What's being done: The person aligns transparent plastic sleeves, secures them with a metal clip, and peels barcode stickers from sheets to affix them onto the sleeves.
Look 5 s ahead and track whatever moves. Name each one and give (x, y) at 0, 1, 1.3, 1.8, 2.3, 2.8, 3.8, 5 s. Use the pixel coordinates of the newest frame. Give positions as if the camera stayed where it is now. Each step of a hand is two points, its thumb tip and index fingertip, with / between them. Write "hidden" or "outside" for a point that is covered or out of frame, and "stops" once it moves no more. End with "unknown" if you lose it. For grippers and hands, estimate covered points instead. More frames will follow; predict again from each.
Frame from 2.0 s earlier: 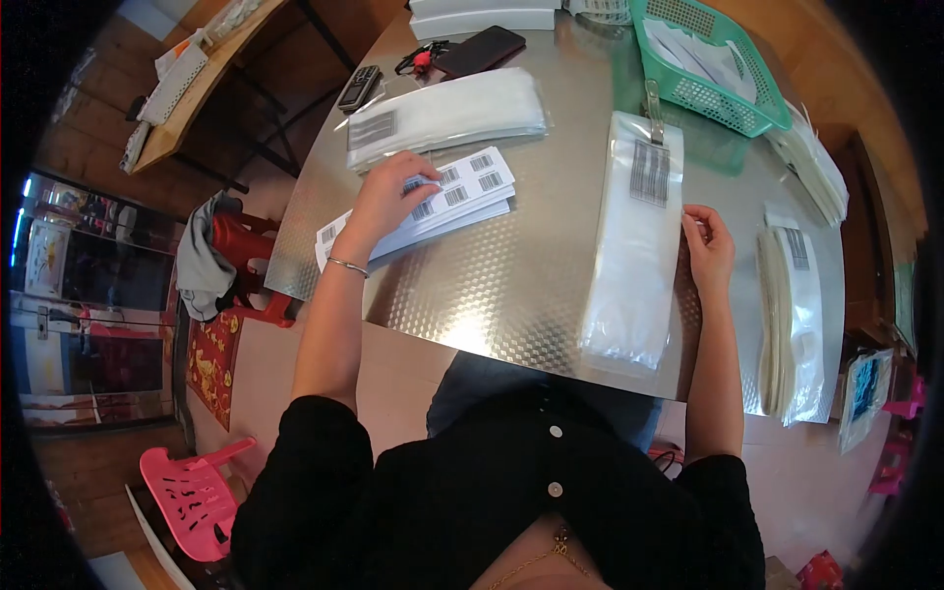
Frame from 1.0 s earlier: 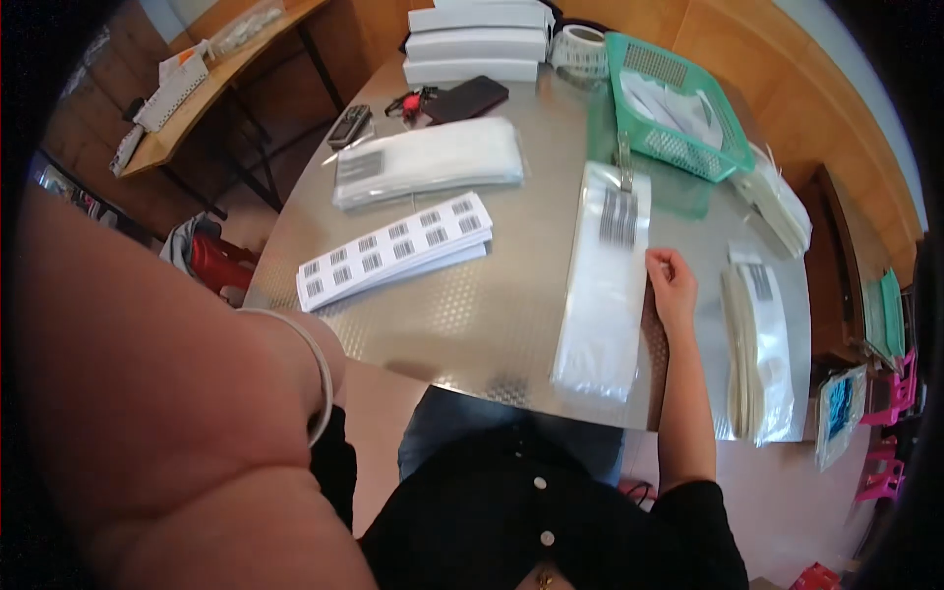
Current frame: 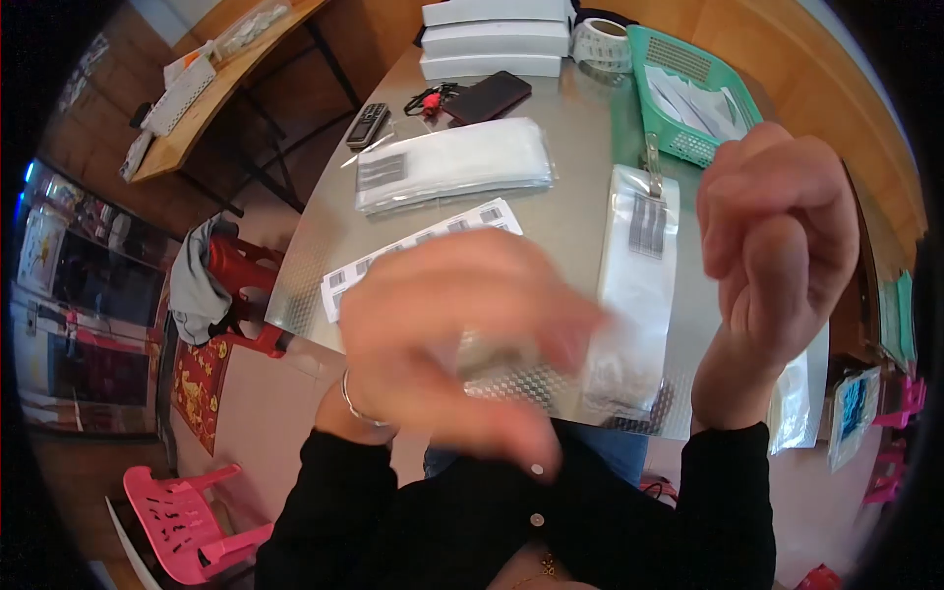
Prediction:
barcode sticker sheet: (428, 236) (428, 236) (428, 236) (428, 236) (428, 236) (428, 236) (416, 257) (518, 259)
right hand: (724, 208)/(687, 191) (643, 253)/(635, 249) (616, 252)/(609, 248) (613, 257)/(606, 251) (610, 260)/(601, 255) (612, 259)/(602, 255) (510, 211)/(513, 218) (593, 248)/(578, 237)

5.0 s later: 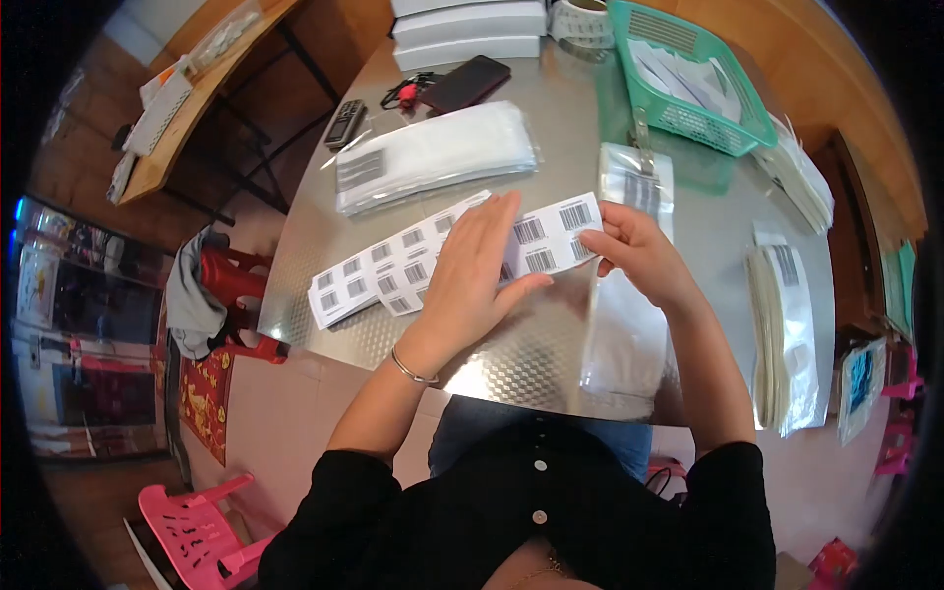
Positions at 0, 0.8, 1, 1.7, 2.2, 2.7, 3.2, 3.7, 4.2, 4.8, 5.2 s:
barcode sticker sheet: (499, 255) (571, 284) (570, 291) (576, 308) (580, 295) (567, 306) (533, 356) (529, 357) (527, 359) (532, 356) (537, 346)
clipped stack of plastic sleeves: (630, 288) (630, 288) (630, 288) (630, 288) (630, 288) (630, 288) (630, 288) (630, 288) (630, 288) (624, 269) (626, 267)
transparent plastic sleeve: (630, 288) (630, 288) (630, 288) (630, 288) (630, 288) (630, 288) (630, 288) (630, 288) (630, 288) (626, 269) (629, 265)
small barcode sticker: hidden hidden hidden (623, 271) (646, 254) (660, 286) (713, 311) (662, 320) (677, 253) (679, 251) (702, 263)
small barcode sticker: hidden hidden hidden (628, 298) (646, 289) (637, 317) (606, 415) (604, 410) (604, 412) (610, 407) (612, 400)
left hand: (542, 272)/(528, 213) (621, 267)/(630, 261) (620, 274)/(633, 267) (618, 271)/(628, 265) (602, 272)/(603, 274) (608, 276)/(595, 282) (596, 396)/(600, 378) (593, 390)/(590, 376) (590, 392)/(589, 379) (595, 387)/(603, 373) (598, 381)/(600, 365)
right hand: (581, 235)/(565, 224) (629, 268)/(649, 244) (623, 275)/(640, 255) (640, 261)/(633, 262) (654, 263)/(647, 236) (657, 288)/(644, 281) (712, 310)/(719, 270) (660, 318)/(670, 292) (672, 263)/(687, 231) (676, 256)/(686, 232) (702, 262)/(700, 254)

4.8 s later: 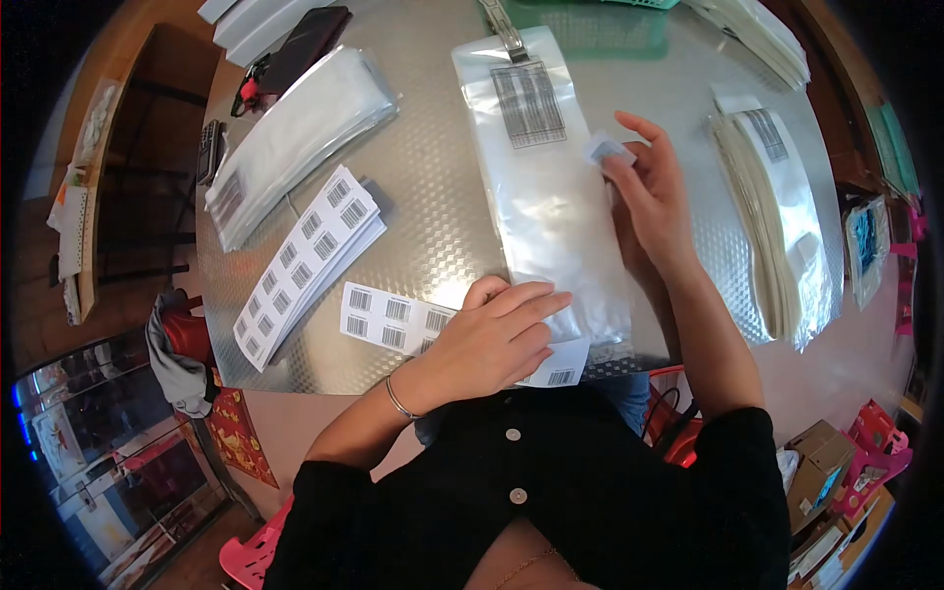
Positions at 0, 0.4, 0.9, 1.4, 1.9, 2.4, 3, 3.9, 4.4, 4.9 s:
barcode sticker sheet: (454, 336) (458, 321) (456, 321) (455, 322) (454, 322) (456, 321) (455, 322) (450, 323) (473, 328) (477, 345)
transparent plastic sleeve: (549, 186) (549, 182) (544, 180) (544, 180) (544, 180) (544, 180) (545, 182) (623, 89) (605, 92) (605, 92)
small barcode sticker: (608, 150) (647, 160) (587, 265) (580, 264) (572, 263) (573, 263) (570, 267) (680, 91) (658, 104) (658, 104)
small barcode sticker: (561, 378) (561, 370) (558, 372) (558, 374) (557, 374) (558, 373) (560, 374) (570, 352) (579, 316) (561, 317)
left hand: (538, 355)/(542, 338) (541, 347)/(534, 333) (540, 353)/(532, 337) (540, 353)/(532, 335) (538, 355)/(536, 335) (540, 351)/(532, 335) (536, 359)/(532, 343) (539, 337)/(532, 327) (527, 299)/(523, 299) (522, 307)/(507, 317)
right hand: (607, 159)/(614, 121) (647, 158)/(642, 146) (581, 267)/(584, 226) (573, 266)/(578, 228) (568, 267)/(562, 212) (562, 273)/(570, 183) (612, 298)/(608, 270) (707, 121)/(693, 118) (607, 278)/(621, 224) (572, 310)/(563, 286)

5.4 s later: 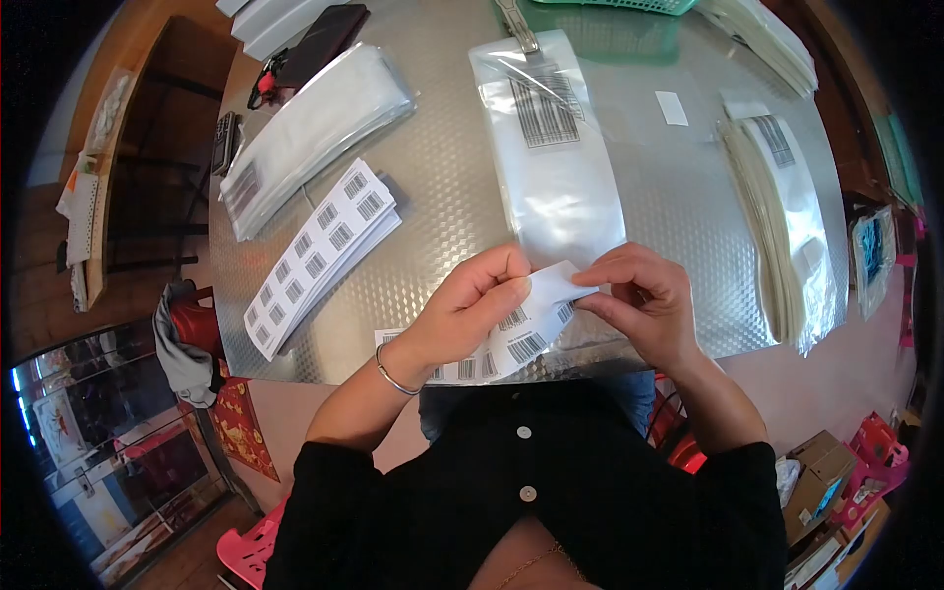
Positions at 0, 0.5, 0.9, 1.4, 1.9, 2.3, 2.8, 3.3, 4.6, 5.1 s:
barcode sticker sheet: (490, 342) (488, 352) (483, 352) (469, 344) (456, 319) (456, 319) (456, 319) (455, 322) (459, 318) (455, 325)
small barcode sticker: (568, 311) (567, 325) (566, 334) (639, 311) (597, 245) (606, 220) (597, 274) (591, 279) (582, 274) (584, 273)
left hand: (526, 284)/(514, 300) (526, 300)/(517, 314) (525, 299)/(519, 314) (518, 311)/(516, 311) (533, 346)/(539, 324) (536, 345)/(536, 328) (537, 346)/(533, 331) (538, 356)/(533, 339) (539, 354)/(548, 333) (532, 368)/(537, 356)
right hand: (580, 304)/(576, 277) (580, 315)/(584, 299) (590, 332)/(591, 328) (633, 311)/(661, 269) (615, 254)/(635, 189) (605, 261)/(612, 207) (605, 269)/(622, 196) (598, 276)/(616, 203) (598, 269)/(604, 208) (611, 295)/(611, 282)

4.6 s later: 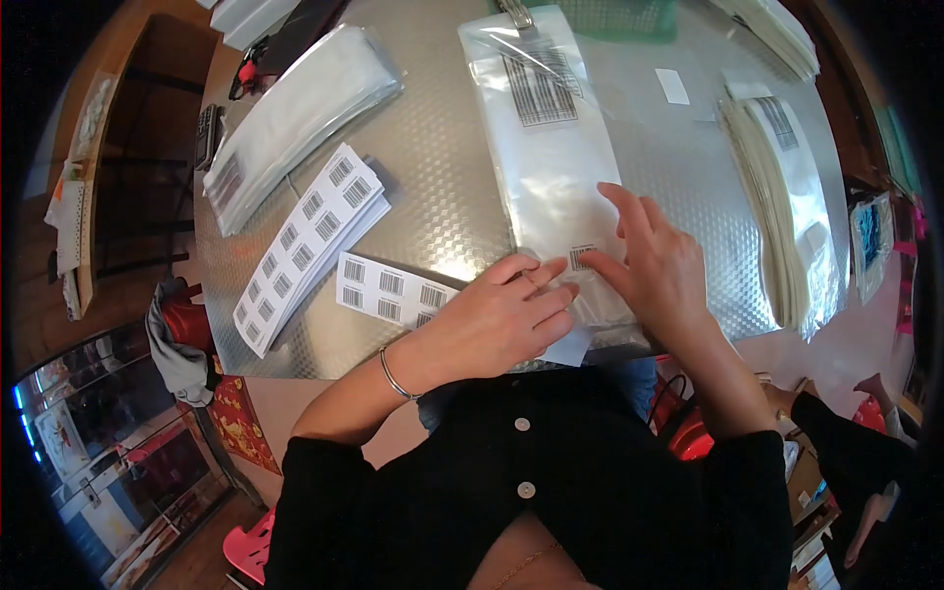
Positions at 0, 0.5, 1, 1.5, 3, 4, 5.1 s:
barcode sticker sheet: (454, 307) (450, 315) (451, 313) (461, 313) (508, 326) (504, 323) (512, 309)
transparent plastic sleeve: (555, 164) (556, 165) (561, 163) (628, 83) stops
small barcode sticker: (583, 258) (584, 256) (593, 257) (680, 85) stops
left hand: (539, 342)/(548, 321) (532, 358)/(537, 346) (530, 355)/(535, 340) (544, 331)/(539, 325) (548, 302)/(545, 305) (544, 300)/(555, 273) (542, 286)/(558, 255)
right hand: (599, 253)/(605, 189) (612, 279)/(613, 266) (623, 277)/(622, 270) (709, 107)/(696, 101) (771, 421)/(764, 393) (573, 284)/(581, 241) (566, 270)/(568, 244)

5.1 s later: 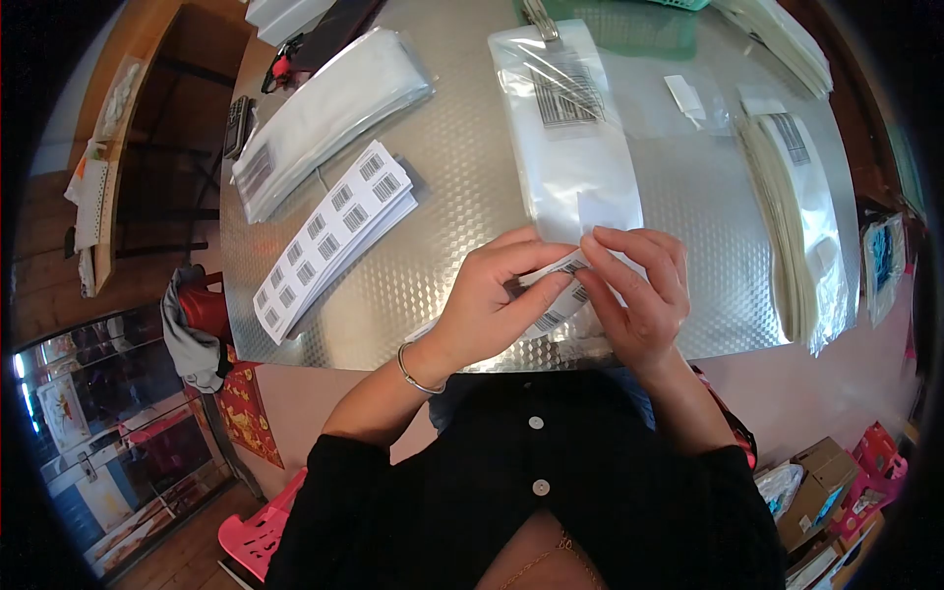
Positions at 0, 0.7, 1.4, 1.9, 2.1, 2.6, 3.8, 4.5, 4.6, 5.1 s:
barcode sticker sheet: (531, 304) (525, 304) (515, 336) (513, 339) (507, 321) (506, 319) stops
small barcode sticker: (568, 265) (567, 286) (574, 341) (648, 282) (632, 250) (601, 258) stops
left hand: (561, 284)/(577, 255) (555, 297)/(565, 274) (543, 325)/(536, 318) (543, 339)/(541, 325) (549, 339)/(545, 323) (551, 339)/(544, 320) (553, 335)/(550, 314) (554, 333)/(555, 315) (554, 333)/(555, 315) (549, 337)/(546, 322)
right hand: (584, 270)/(587, 243) (585, 287)/(593, 275) (603, 360)/(603, 365) (665, 284)/(697, 239) (645, 252)/(672, 203) (610, 256)/(628, 205) (605, 259)/(612, 204) (618, 239)/(637, 185) (615, 242)/(631, 189) (627, 273)/(629, 241)

